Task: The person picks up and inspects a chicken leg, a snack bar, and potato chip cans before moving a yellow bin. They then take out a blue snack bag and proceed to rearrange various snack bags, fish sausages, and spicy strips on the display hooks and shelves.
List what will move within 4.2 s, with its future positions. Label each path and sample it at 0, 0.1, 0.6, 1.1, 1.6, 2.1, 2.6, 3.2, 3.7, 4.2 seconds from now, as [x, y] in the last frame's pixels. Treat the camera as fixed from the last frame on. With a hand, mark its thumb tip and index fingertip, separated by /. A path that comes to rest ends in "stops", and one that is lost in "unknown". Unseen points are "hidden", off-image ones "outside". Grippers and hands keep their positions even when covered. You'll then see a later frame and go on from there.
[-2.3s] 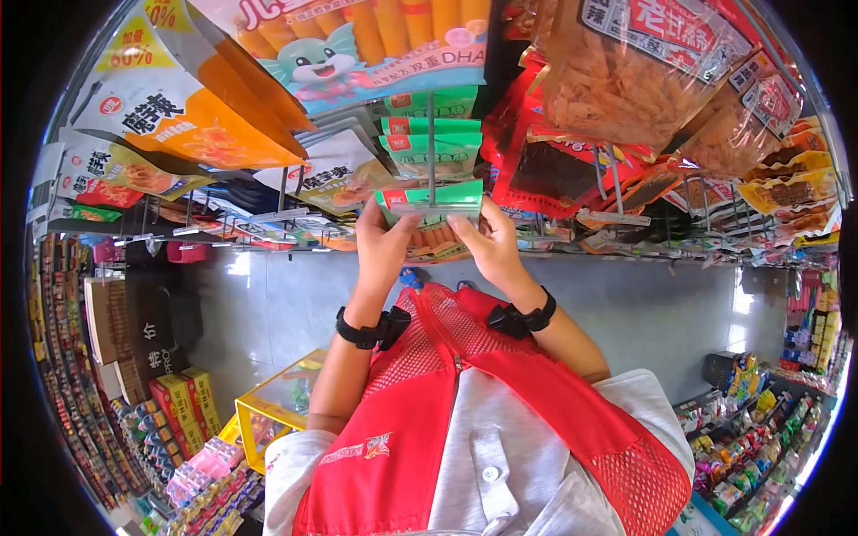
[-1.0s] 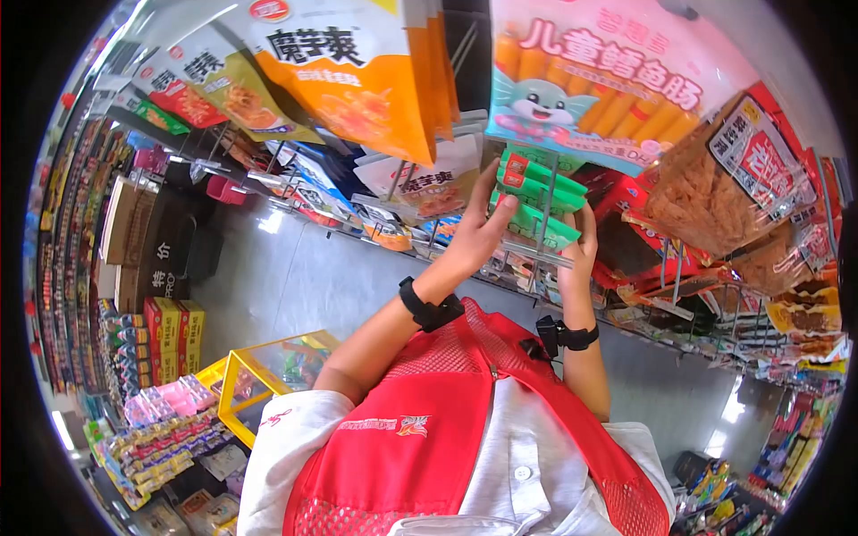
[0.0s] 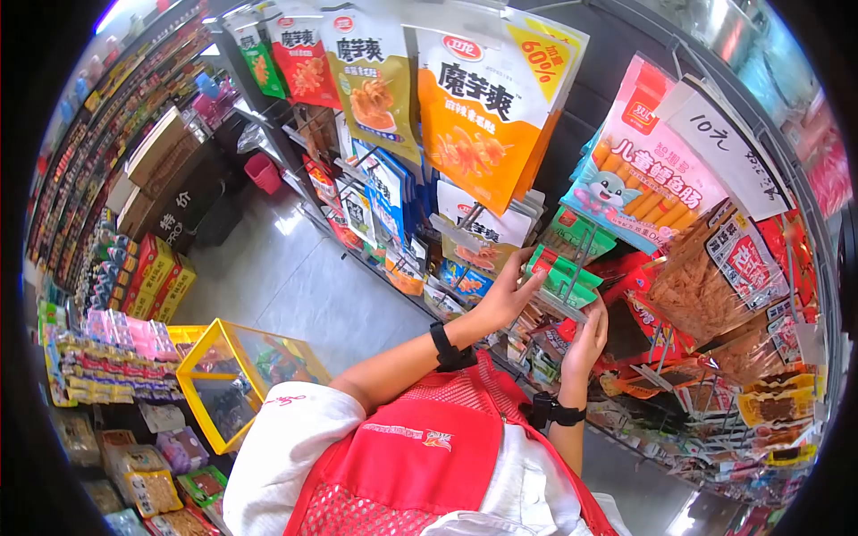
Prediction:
left hand: [544, 275]/[538, 251] [542, 281]/[534, 254] [510, 297]/[503, 280] [422, 257]/[427, 255] [355, 209]/[356, 196] [366, 171]/[366, 160] [368, 174]/[370, 157] [357, 183]/[362, 173] [357, 170]/[361, 146] [365, 145]/[395, 154]
right hand: [599, 311]/[594, 290] [597, 314]/[592, 295] [596, 333]/[591, 326] [531, 340]/[508, 342] [394, 249]/[404, 241] [394, 225]/[429, 207] [400, 210]/[425, 203] [389, 216]/[401, 213] [405, 203]/[435, 196] [452, 197]/[460, 188]

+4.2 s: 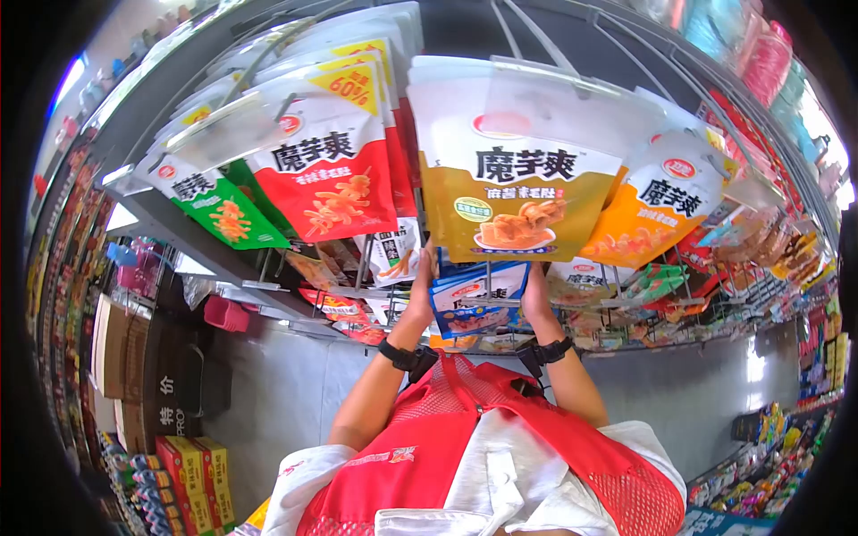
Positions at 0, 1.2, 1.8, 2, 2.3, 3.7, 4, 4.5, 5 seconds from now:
left hand: [417, 254]/[442, 244] [419, 277]/[431, 262] [412, 304]/[426, 304] [414, 321]/[425, 329] [545, 348]/[548, 330] [567, 284]/[549, 256] [572, 285]/[551, 253] [576, 301]/[544, 268] [573, 318]/[548, 280]
right hand: [536, 260]/[526, 246] [533, 290]/[529, 275] [529, 326]/[535, 313] [555, 335]/[566, 323] [596, 315]/[612, 298] [603, 267]/[618, 237] [607, 279]/[619, 250] [604, 307]/[618, 285] [604, 310]/[624, 283]

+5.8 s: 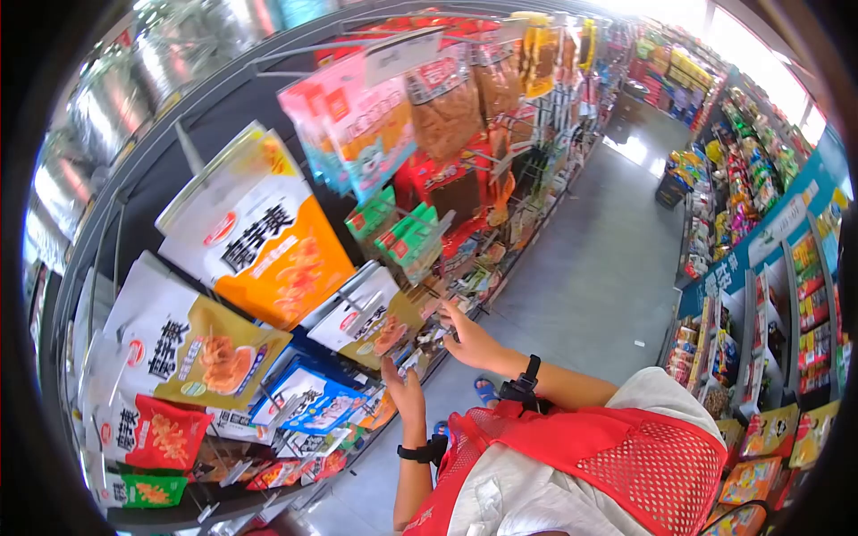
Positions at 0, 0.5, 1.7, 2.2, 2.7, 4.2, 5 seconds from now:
orange spicy strip packs: [500, 181] [500, 181] [493, 160] [493, 162] [494, 160] [512, 170] [511, 163]
left hand: [410, 368]/[384, 356] [440, 340]/[408, 337] [505, 183]/[487, 184] [499, 176]/[489, 182] [500, 173]/[493, 180] [511, 186]/[501, 185] [510, 171]/[495, 171]
right hand: [448, 338]/[447, 297] [532, 285]/[532, 256] [599, 203]/[596, 197] [559, 173]/[551, 169] [557, 158]/[549, 157] [528, 163]/[518, 158] [523, 159]/[511, 150]

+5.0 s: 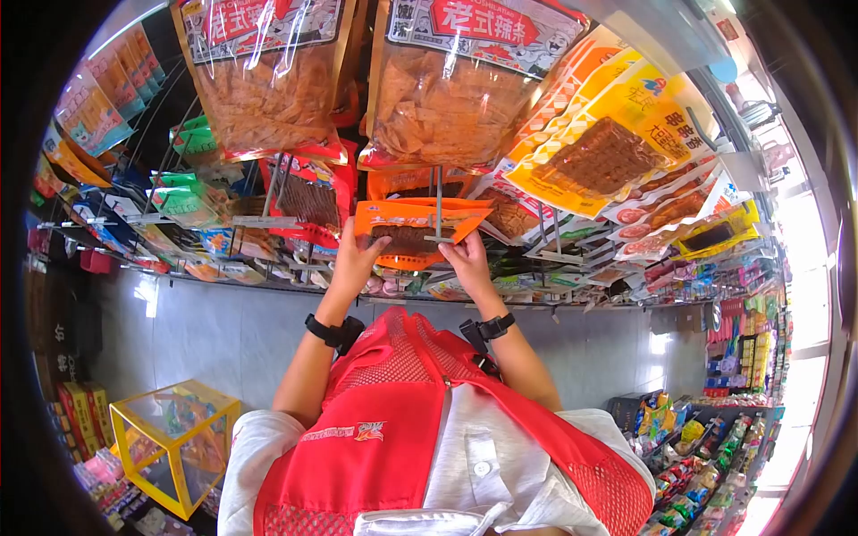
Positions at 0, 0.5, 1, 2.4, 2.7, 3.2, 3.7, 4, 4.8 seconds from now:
left hand: [387, 238]/[373, 217] [391, 228]/[366, 205] [390, 234]/[371, 208] [479, 326]/[486, 305] [518, 359]/[526, 338] [550, 406]/[563, 380] [513, 456]/[519, 433] [515, 472]/[524, 452] [510, 477]/[515, 464]
right hand: [443, 244]/[454, 219] [452, 231]/[462, 217] [431, 241]/[445, 218] [559, 310]/[557, 305] [579, 328]/[578, 322] [581, 357]/[578, 351] [575, 408]/[573, 402] [575, 425]/[572, 419] [582, 427]/[578, 420]

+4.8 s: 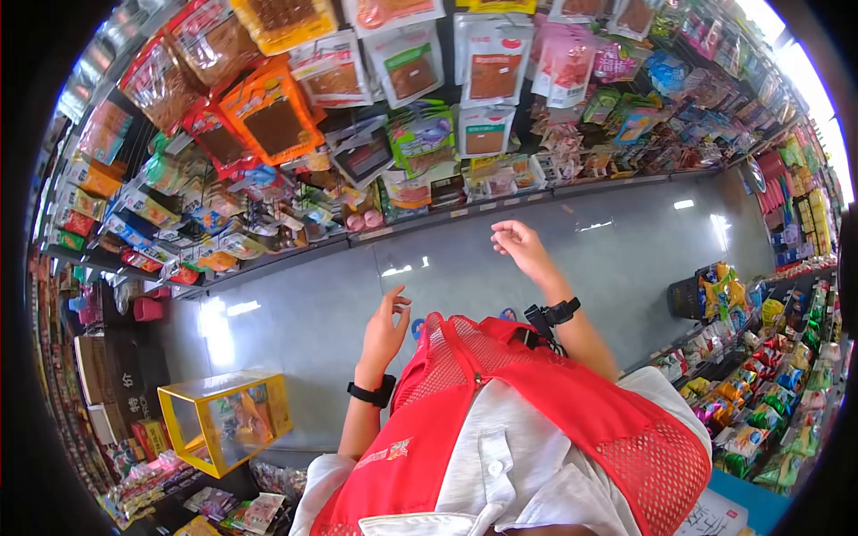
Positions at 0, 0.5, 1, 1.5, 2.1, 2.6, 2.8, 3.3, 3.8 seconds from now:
left hand: [408, 313]/[402, 289] [559, 266]/[562, 240] [586, 255]/[591, 231] [606, 254]/[610, 234] [629, 206]/[636, 196] [594, 145]/[597, 136] [581, 123]/[583, 115] [578, 87]/[580, 81] [606, 61]/[597, 44]
right hand: [499, 235]/[494, 230] [625, 247]/[621, 243] [636, 257]/[632, 253] [646, 259]/[642, 255] [657, 259]/[654, 255] [649, 192]/[644, 192] [647, 183]/[643, 183] [639, 149]/[635, 147] [651, 146]/[647, 144]

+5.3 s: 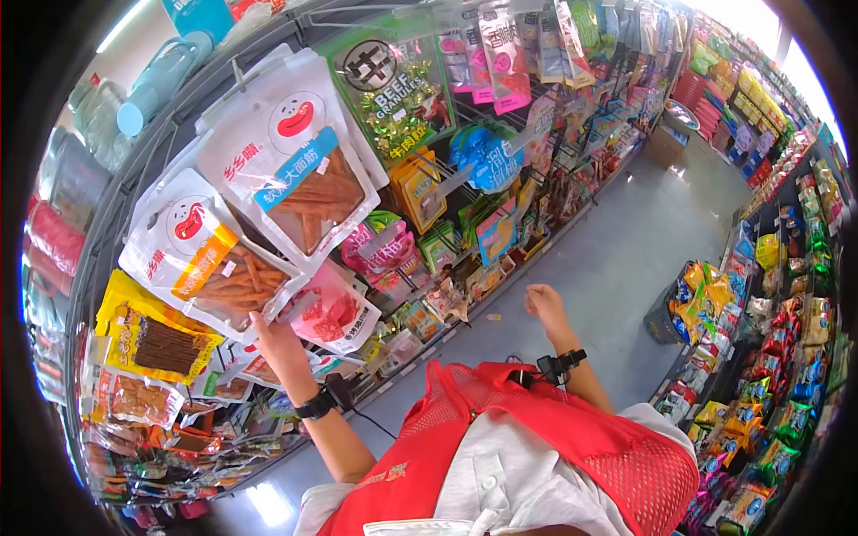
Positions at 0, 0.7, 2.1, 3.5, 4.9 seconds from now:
left hand: [273, 313]/[267, 310] [267, 322]/[271, 316] [361, 355]/[358, 345] [362, 350]/[360, 346] [389, 357]/[389, 352]
right hand: [533, 293]/[529, 289] [532, 295]/[528, 292] [524, 290]/[520, 287] [522, 291]/[519, 288] [530, 318]/[527, 316]

